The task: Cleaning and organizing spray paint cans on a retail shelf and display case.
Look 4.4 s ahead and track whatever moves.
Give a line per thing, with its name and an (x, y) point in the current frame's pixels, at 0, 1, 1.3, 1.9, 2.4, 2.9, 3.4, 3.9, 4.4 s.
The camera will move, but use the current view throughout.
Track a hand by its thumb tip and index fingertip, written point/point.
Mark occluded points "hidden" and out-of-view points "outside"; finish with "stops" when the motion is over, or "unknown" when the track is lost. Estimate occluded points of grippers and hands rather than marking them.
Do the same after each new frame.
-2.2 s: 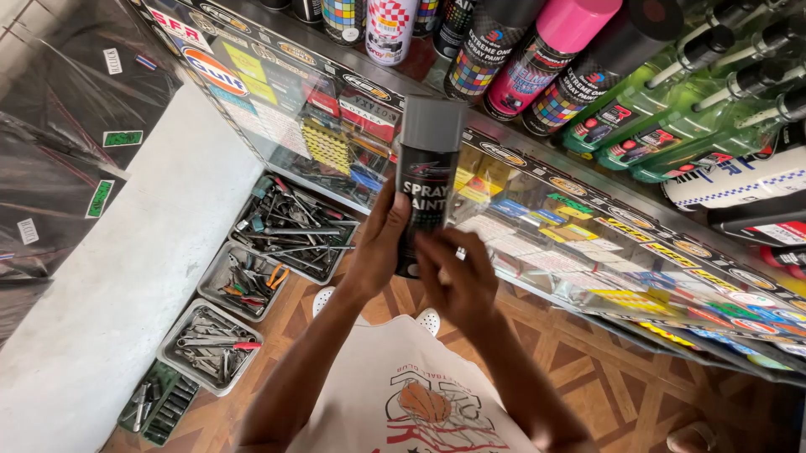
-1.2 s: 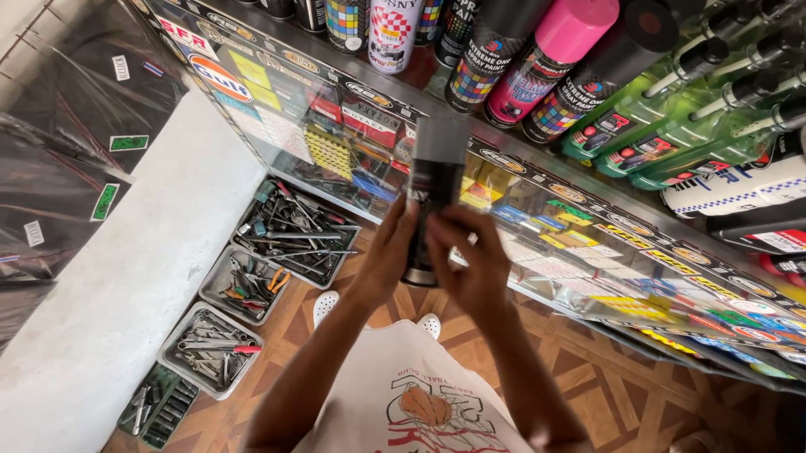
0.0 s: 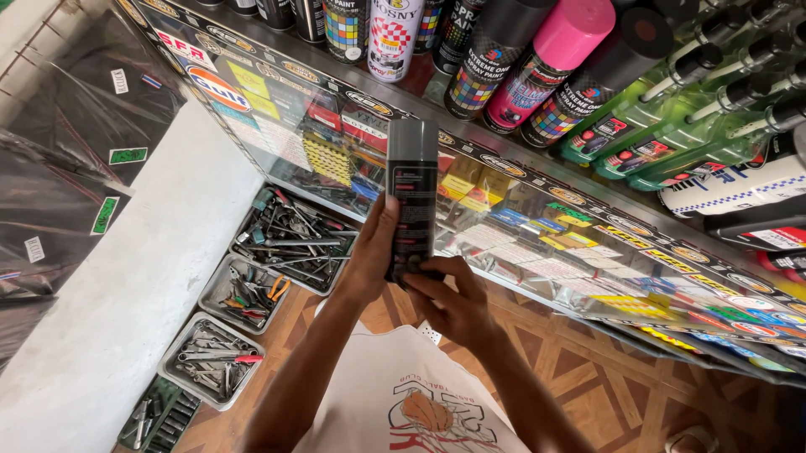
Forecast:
black spray paint can with gray cap: (412, 201) (416, 202) (439, 223) (438, 223) (442, 220) (440, 217) (420, 208) (436, 212) (445, 201)
small dark cleaning rag: (423, 271) (441, 255) (461, 203) (466, 195) (476, 220) (468, 234) (441, 265) (424, 281) (434, 276)
left hand: (409, 188)/(408, 181) (400, 208)/(414, 186) (436, 225)/(445, 207) (441, 225)/(444, 197) (445, 233)/(443, 209) (429, 217)/(432, 192) (406, 213)/(414, 190) (420, 203)/(428, 194) (429, 195)/(442, 183)
right hand: (411, 287)/(405, 275) (419, 304)/(414, 274) (437, 276)/(467, 189) (434, 268)/(474, 181) (435, 306)/(474, 219) (432, 323)/(459, 249) (431, 335)/(451, 260) (416, 345)/(428, 279) (418, 342)/(431, 271)

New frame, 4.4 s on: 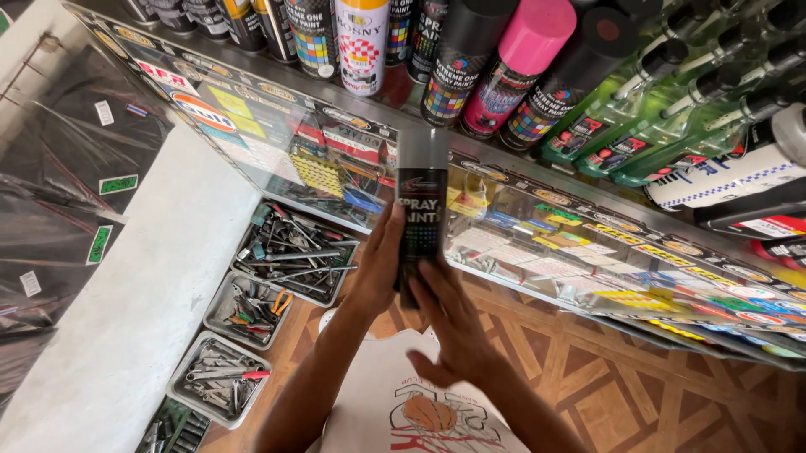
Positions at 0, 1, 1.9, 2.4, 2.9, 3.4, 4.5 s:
black spray paint can with gray cap: (421, 211) (428, 239) (396, 238) (371, 213) (393, 214) (453, 276) (435, 287)
small dark cleaning rag: (414, 287) (443, 215) (432, 256) (429, 291) (419, 303) (493, 227) (470, 239)
left hand: (402, 207)/(417, 193) (425, 236)/(431, 213) (394, 236)/(395, 224) (369, 203)/(389, 197) (395, 206)/(420, 202) (474, 319)/(465, 277) (441, 337)/(427, 281)
right hand: (402, 355)/(410, 282) (445, 227)/(444, 208) (428, 270)/(426, 246) (434, 298)/(432, 288) (416, 305)/(415, 308) (473, 254)/(492, 212) (500, 240)/(462, 240)

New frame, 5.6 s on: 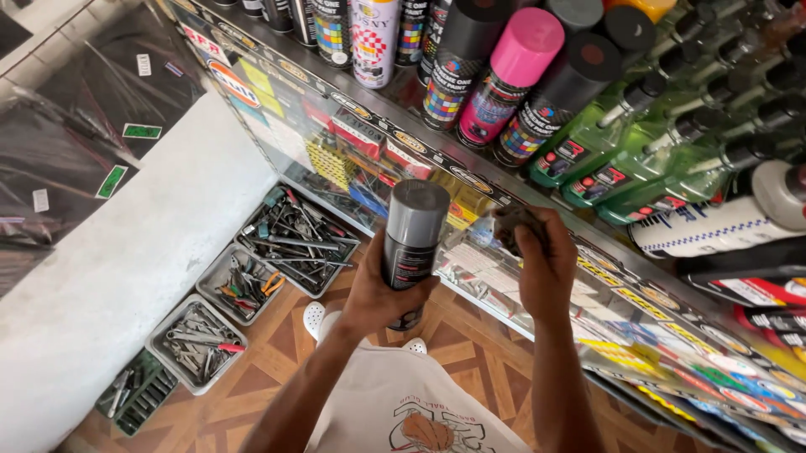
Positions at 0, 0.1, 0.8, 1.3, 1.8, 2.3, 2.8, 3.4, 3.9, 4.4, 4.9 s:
black spray paint can with gray cap: (411, 255) (407, 247) (393, 103) (394, 45) (411, 41) (420, 32) (423, 28) (432, 46) (423, 35) stops
black spray paint can with silver cap: (436, 31) (436, 31) (436, 31) (436, 31) (436, 31) (436, 31) (436, 31) (436, 31) outside outside (437, 81)
small dark cleaning rag: (516, 228) (505, 224) (476, 111) outside outside outside outside outside outside outside outside
left hand: (444, 287)/(416, 245) (436, 284)/(418, 242) (399, 143)/(387, 72) (411, 93)/(372, 23) (428, 90)/(394, 12) (410, 78)/(391, 29) (412, 79)/(393, 32) (414, 88)/(394, 40) (348, 152)/(327, 141) (380, 23)/outside (405, 110)/(433, 34)
right hand: (515, 224)/(506, 217) (495, 228)/(491, 216) (386, 119)/(407, 36) (416, 42)/outside (429, 19)/outside (437, 21)/outside (438, 12)/outside outside outside outside outside

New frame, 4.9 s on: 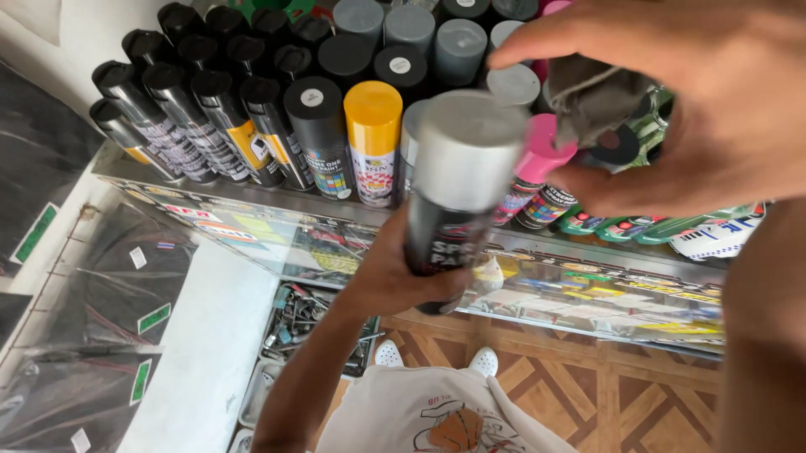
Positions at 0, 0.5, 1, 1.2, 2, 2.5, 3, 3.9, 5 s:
black spray paint can with silver cap: (453, 208) (475, 323) (628, 355) (633, 359) (614, 375) (527, 365) (512, 367) (509, 384) (511, 370)
small dark cleaning rag: (594, 98) (541, 367) (674, 303) (656, 328) (631, 323) (532, 316) (540, 329) (530, 358) (543, 346)
left hand: (463, 282)/(459, 199) (473, 336)/(450, 291) (603, 354)/(569, 309) (606, 358)/(575, 315) (584, 361)/(577, 331) (506, 349)/(506, 318) (492, 368)/(493, 326) (498, 371)/(487, 326) (497, 370)/(496, 330)
right hand: (647, 108)/(608, 31) (551, 364)/(537, 358) (707, 310)/(674, 283) (686, 335)/(652, 302) (668, 334)/(642, 303) (528, 369)/(516, 339) (520, 433)/(522, 344) outside/(512, 370) (527, 438)/(527, 352)

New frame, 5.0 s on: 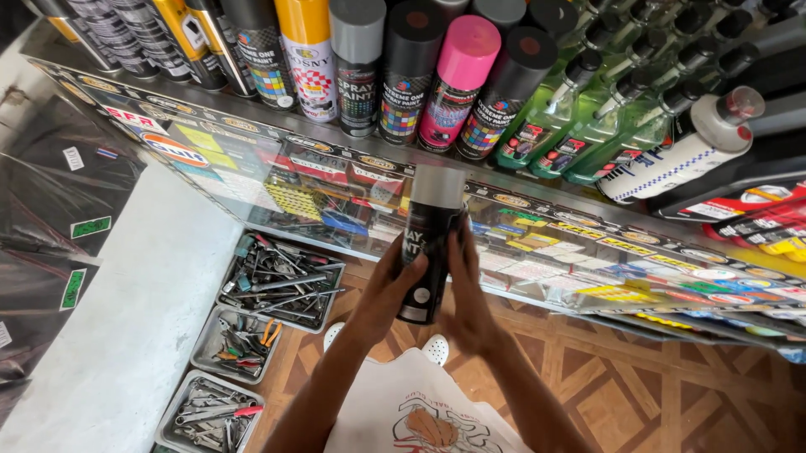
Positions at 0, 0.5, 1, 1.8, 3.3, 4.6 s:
black spray paint can with silver cap: (428, 244) (422, 236) (419, 235) (422, 241) (441, 246) (447, 235)
small dark cleaning rag: (462, 229) (447, 245) (441, 261) (444, 205) (477, 224) (462, 220)
left hand: (423, 258)/(431, 233) (410, 254)/(410, 223) (415, 247)/(416, 220) (409, 241)/(422, 224) (431, 247)/(445, 233) (428, 232)/(442, 224)
right hand: (437, 309)/(448, 237) (424, 320)/(436, 250) (416, 341)/(430, 268) (413, 306)/(420, 225) (449, 298)/(461, 235) (426, 313)/(435, 246)

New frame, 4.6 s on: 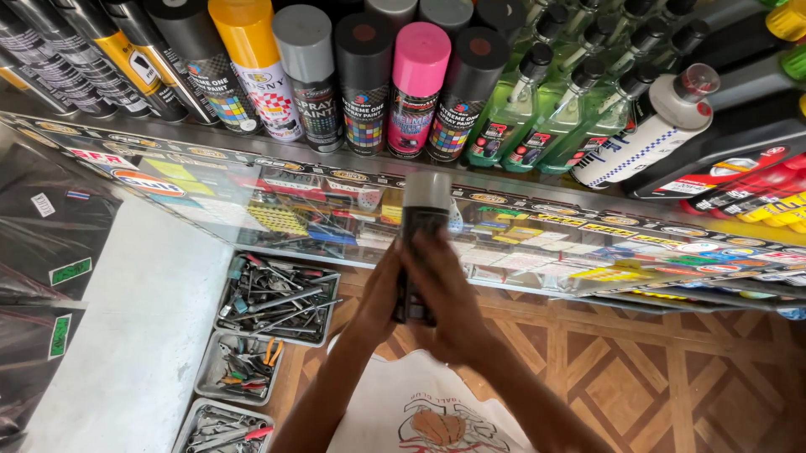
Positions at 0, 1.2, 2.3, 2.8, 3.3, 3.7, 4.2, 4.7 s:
black spray paint can with silver cap: (422, 245) (392, 233) (397, 231) (410, 239) (440, 267) (442, 278) (440, 273) (415, 256)
small dark cleaning rag: (431, 232) (414, 263) (447, 303) (441, 329) (489, 242) (480, 228) (461, 225) (443, 208)
left hand: (401, 246)/(416, 235) (379, 240)/(402, 232) (400, 234)/(420, 221) (414, 248)/(429, 229) (463, 288)/(441, 253) (467, 307)/(444, 261) (458, 294)/(430, 255) (438, 286)/(401, 247)
right hand: (404, 330)/(406, 261) (403, 342)/(402, 268) (430, 308)/(441, 309) (428, 322)/(436, 323) (492, 275)/(496, 236) (486, 289)/(477, 202) (416, 323)/(418, 249) (424, 272)/(442, 215)

